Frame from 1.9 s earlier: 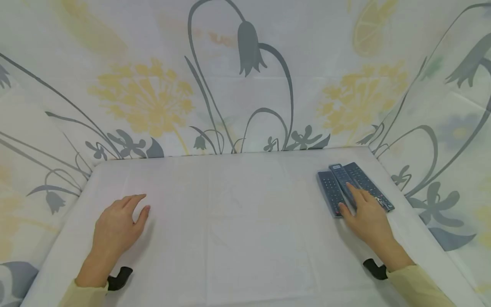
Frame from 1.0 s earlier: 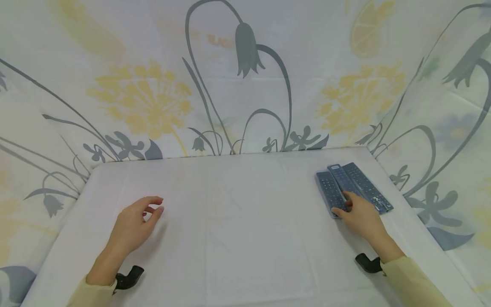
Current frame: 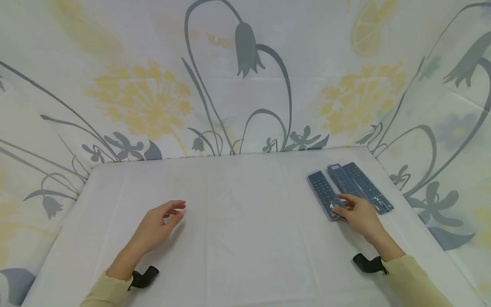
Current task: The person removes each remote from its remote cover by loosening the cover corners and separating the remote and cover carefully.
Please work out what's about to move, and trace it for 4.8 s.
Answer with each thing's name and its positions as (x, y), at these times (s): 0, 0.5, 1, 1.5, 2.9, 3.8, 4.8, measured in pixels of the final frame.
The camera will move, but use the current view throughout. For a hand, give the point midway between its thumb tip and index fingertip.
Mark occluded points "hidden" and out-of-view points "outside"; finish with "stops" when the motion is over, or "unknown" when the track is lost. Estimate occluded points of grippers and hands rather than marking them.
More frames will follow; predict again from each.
black remote control: (326, 194) (312, 199) (293, 206) (274, 217) (248, 220) (243, 214) (246, 213)
translucent silicone remote cover: (326, 195) (312, 199) (293, 206) (274, 217) (248, 220) (244, 214) (248, 216)
left hand: (188, 208) (193, 205) (205, 203) (225, 206) (232, 202) (233, 200) (229, 202)
right hand: (336, 201) (324, 204) (308, 210) (291, 220) (263, 226) (258, 227) (264, 222)

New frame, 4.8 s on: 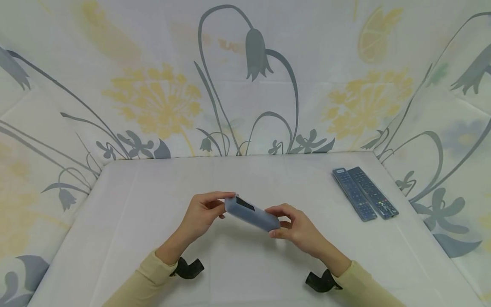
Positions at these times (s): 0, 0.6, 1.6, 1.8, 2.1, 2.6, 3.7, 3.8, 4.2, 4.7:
left hand: (235, 201) (242, 207) (235, 193) (237, 193) (239, 192) (243, 192) (250, 198) stops
right hand: (268, 221) (272, 218) (264, 223) (263, 219) (261, 207) (257, 192) (255, 199) stops

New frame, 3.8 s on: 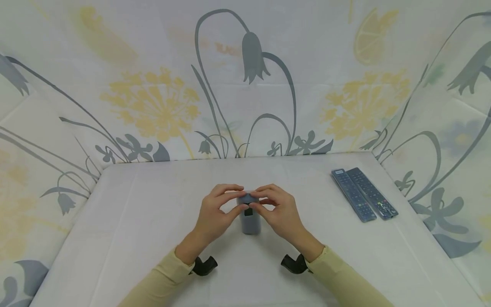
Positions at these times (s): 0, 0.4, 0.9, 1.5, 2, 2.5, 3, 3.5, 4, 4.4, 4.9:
right hand: (253, 201) (252, 199) (253, 198) (254, 196) (258, 194) (259, 190) (261, 190) (260, 191) (261, 192) (261, 190) (257, 196)

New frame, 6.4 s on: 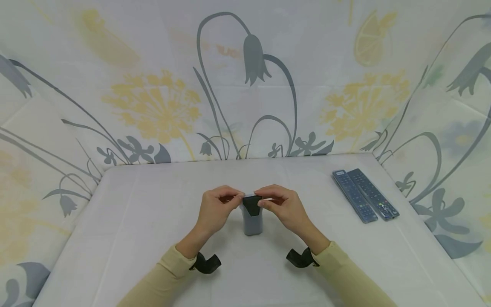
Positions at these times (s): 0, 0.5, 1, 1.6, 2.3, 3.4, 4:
left hand: (246, 195) (245, 196) (246, 200) (247, 201) (247, 202) (246, 208) (246, 210)
right hand: (259, 198) (259, 198) (260, 201) (264, 204) (266, 204) (265, 210) (265, 212)

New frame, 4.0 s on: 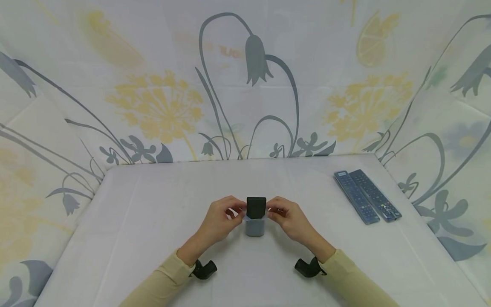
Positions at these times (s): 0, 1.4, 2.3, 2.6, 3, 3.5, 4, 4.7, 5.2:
left hand: (248, 210) (248, 218) (247, 222) (247, 223) (246, 225) (246, 224) (245, 220) (250, 222) (249, 222)
right hand: (266, 212) (266, 221) stops

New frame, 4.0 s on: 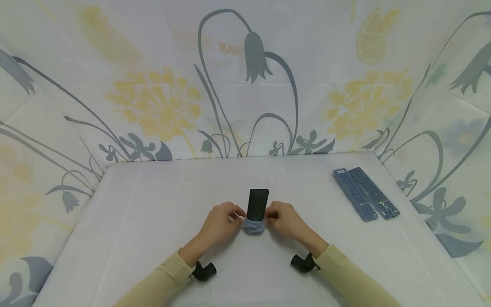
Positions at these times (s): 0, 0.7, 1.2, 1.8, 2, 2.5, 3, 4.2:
right hand: (268, 219) (266, 218) (264, 219) (259, 224) (260, 225) (261, 228) (262, 228) (261, 220)

